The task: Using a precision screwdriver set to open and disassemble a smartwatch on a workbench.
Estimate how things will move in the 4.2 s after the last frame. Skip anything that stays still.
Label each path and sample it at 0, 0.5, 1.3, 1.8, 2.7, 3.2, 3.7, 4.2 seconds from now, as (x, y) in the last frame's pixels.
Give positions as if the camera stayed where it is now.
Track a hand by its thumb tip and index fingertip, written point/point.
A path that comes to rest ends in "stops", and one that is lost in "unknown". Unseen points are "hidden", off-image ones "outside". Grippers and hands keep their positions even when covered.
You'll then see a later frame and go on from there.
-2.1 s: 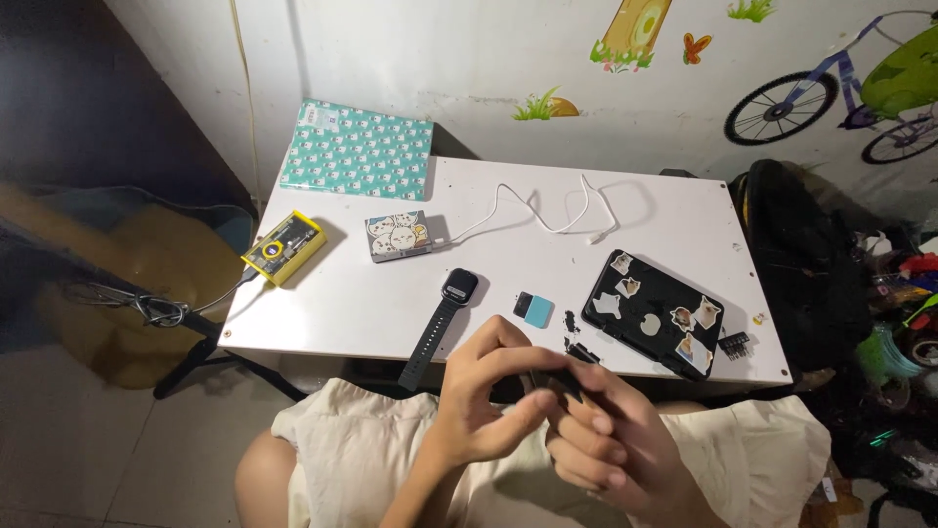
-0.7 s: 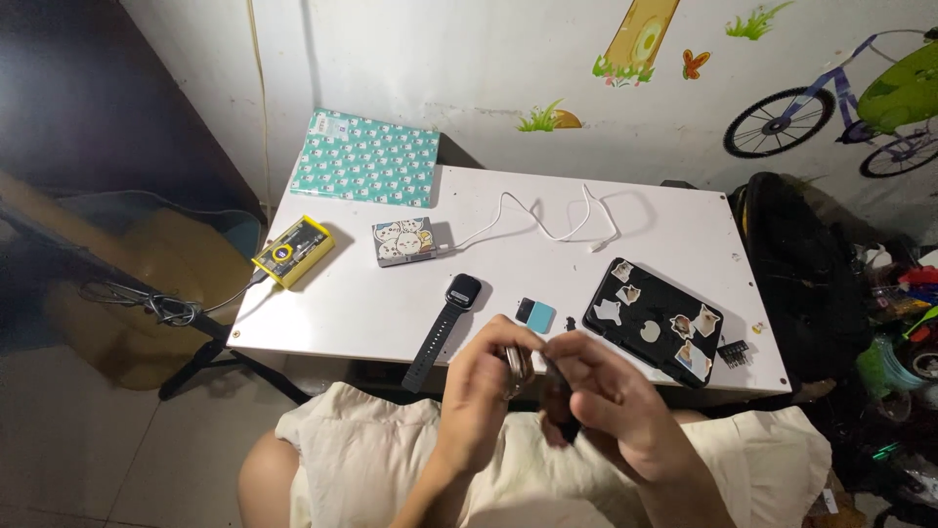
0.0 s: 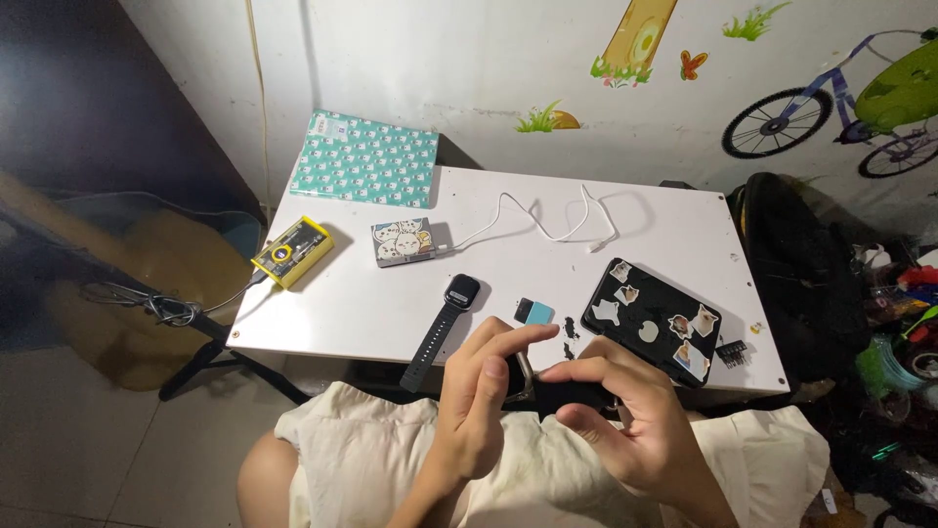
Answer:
silver smartwatch body: (519, 375) (527, 387) (512, 386) (515, 388) (519, 394) (520, 391) (516, 389) (516, 396)
left hand: (492, 357)/(551, 331) (518, 368)/(559, 331) (536, 401)/(518, 362) (543, 403)/(520, 363) (550, 414)/(524, 377) (550, 412)/(524, 377) (544, 411)/(524, 375) (542, 419)/(526, 381)
right hand: (561, 412)/(544, 380) (559, 395)/(547, 367) (552, 385)/(544, 353) (560, 391)/(545, 356) (547, 375)/(550, 393) (548, 376)/(549, 390) (549, 380)/(543, 378) (545, 387)/(539, 392)

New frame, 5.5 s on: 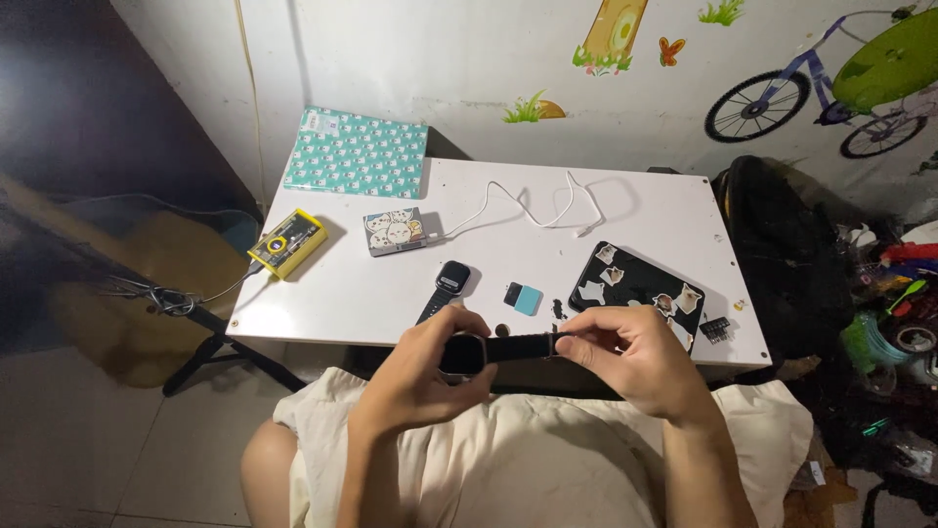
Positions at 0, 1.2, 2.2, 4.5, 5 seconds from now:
silver smartwatch body: (462, 355) (462, 313) (439, 316) (341, 258) (340, 257)
short black watch strap with buckle: (522, 346) (513, 300) (473, 271) (445, 178) (445, 178)
left hand: (491, 373)/(486, 337) (479, 342)/(476, 287) (455, 319)/(417, 299) (358, 266)/(322, 247) (353, 266)/(321, 245)
right hand: (557, 346)/(556, 350) (544, 286)/(533, 294) (469, 297)/(473, 306) unknown

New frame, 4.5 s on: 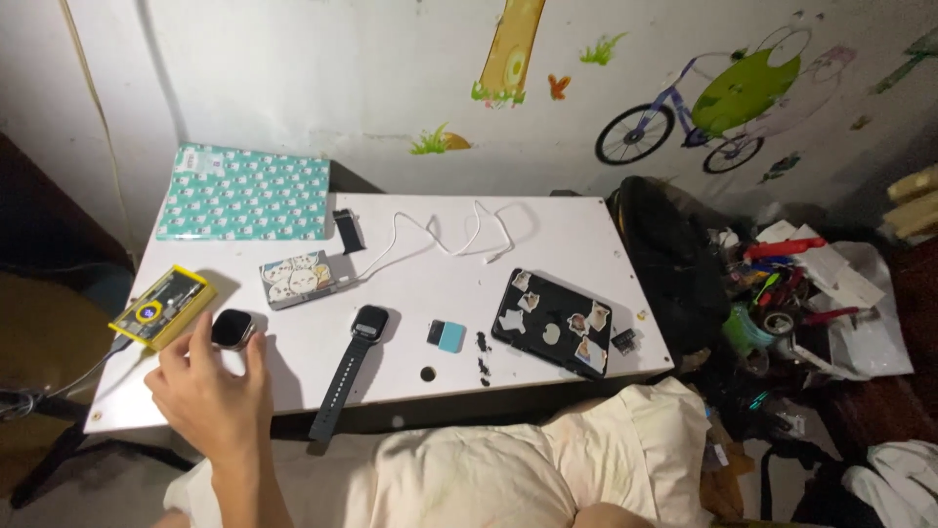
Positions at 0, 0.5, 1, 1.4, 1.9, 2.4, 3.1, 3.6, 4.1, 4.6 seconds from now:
silver smartwatch body: (232, 329) (231, 327) (217, 319) (302, 327) (377, 329) (404, 332) (424, 343) stops
white charging cable: (444, 248) (444, 248) (444, 248) (444, 248) (444, 248) (426, 243) (398, 271) stops
left hand: (254, 334)/(206, 319) (249, 334)/(206, 316) (205, 336)/(203, 314) (284, 339)/(311, 316) (362, 341)/(370, 306) (386, 344)/(399, 310) (405, 352)/(421, 316) (405, 353)/(419, 317) (409, 352)/(419, 315) (413, 355)/(420, 317)

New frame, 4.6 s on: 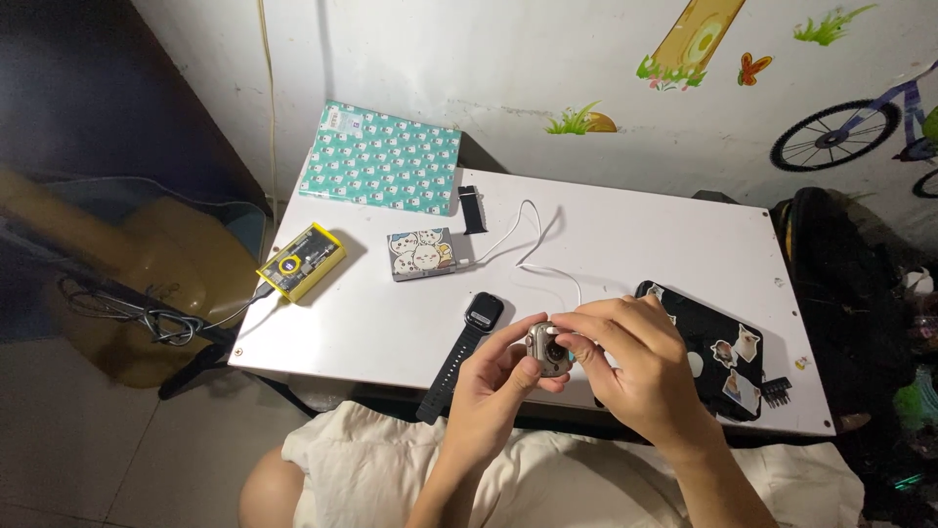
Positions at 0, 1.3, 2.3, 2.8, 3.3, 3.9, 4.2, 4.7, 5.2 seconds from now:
silver smartwatch body: (550, 349) (551, 361) (558, 375) (556, 374) (554, 372) (555, 373) (556, 367) (360, 311) (351, 306)
white charging cable: (520, 261) (530, 269) (537, 277) (537, 279) (537, 278) (539, 277) (538, 277) (594, 253) (577, 227)
left hand: (536, 361)/(543, 317) (531, 374)/(553, 327) (530, 381)/(565, 340) (530, 381)/(562, 339) (529, 381)/(559, 338) (528, 378)/(562, 333) (530, 362)/(560, 331) (370, 327)/(348, 293) (360, 321)/(330, 293)
right hand: (565, 327)/(556, 322) (586, 324)/(575, 325) (582, 347)/(571, 347) (580, 349)/(571, 348) (577, 349)/(571, 347) (577, 354)/(573, 348) (580, 347)/(576, 347) (757, 151)/(757, 151) (718, 196)/(721, 201)

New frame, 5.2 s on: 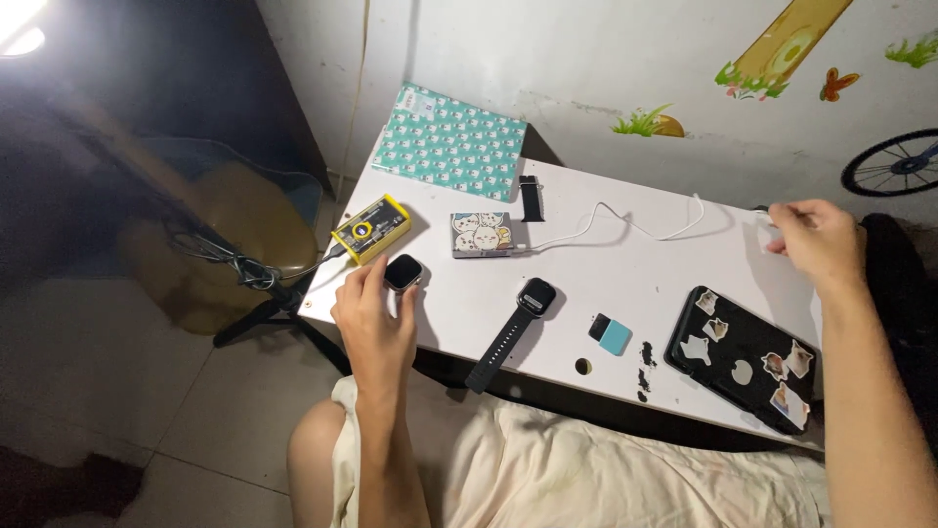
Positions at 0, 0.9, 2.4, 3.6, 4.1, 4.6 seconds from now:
black smartwatch body: (536, 296) (537, 292) outside (648, 353) (589, 385) (621, 379)
long black perforated watch strap: (500, 349) hidden outside (578, 374) (422, 327) (463, 264)
left hand: (410, 288)/(385, 258) (544, 309)/(522, 271) outside (603, 377)/(598, 370) (414, 290)/(421, 281) (536, 213)/(555, 187)
right hand: (773, 210)/(776, 215) (688, 297)/(666, 289) outside (627, 368)/(620, 333) (568, 388)/(567, 369) (578, 396)/(579, 363)

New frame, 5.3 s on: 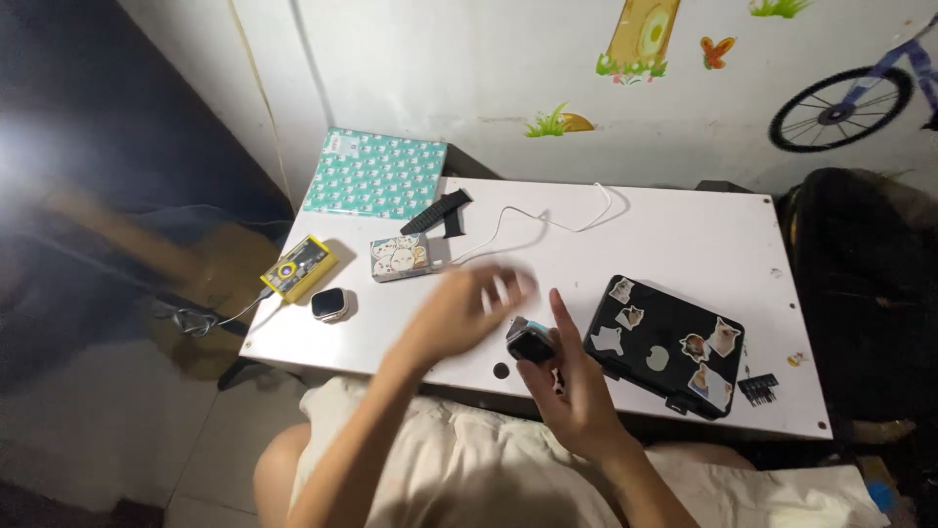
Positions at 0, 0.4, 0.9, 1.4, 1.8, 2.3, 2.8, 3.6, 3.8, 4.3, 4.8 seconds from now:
black smartwatch body: (531, 346) (451, 300) (467, 297) (464, 290) (455, 289) (437, 306) (291, 352) (285, 350) (321, 332) (497, 325) (489, 329)
blue pry tool with metal blade: (526, 326) (526, 326) (529, 313) (506, 281) hidden hidden hidden hidden (385, 318) (540, 305) (531, 310)
left hand: (513, 289)/(530, 279) (470, 300)/(471, 293) (472, 300)/(468, 282) (466, 294)/(468, 270) (457, 290)/(461, 267) (442, 304)/(445, 288) (304, 343)/(301, 326) (301, 336)/(292, 325) (337, 325)/(319, 307) outside outside
right hand: (525, 364)/(554, 294) (546, 342)/(547, 306) (525, 318)/(524, 307) (511, 278)/(510, 267) (500, 280)/(481, 267) (483, 298)/(466, 298) (326, 313)/(306, 311) (332, 320)/(310, 318) (360, 315)/(351, 311) (512, 302)/(518, 310) (510, 309)/(517, 314)

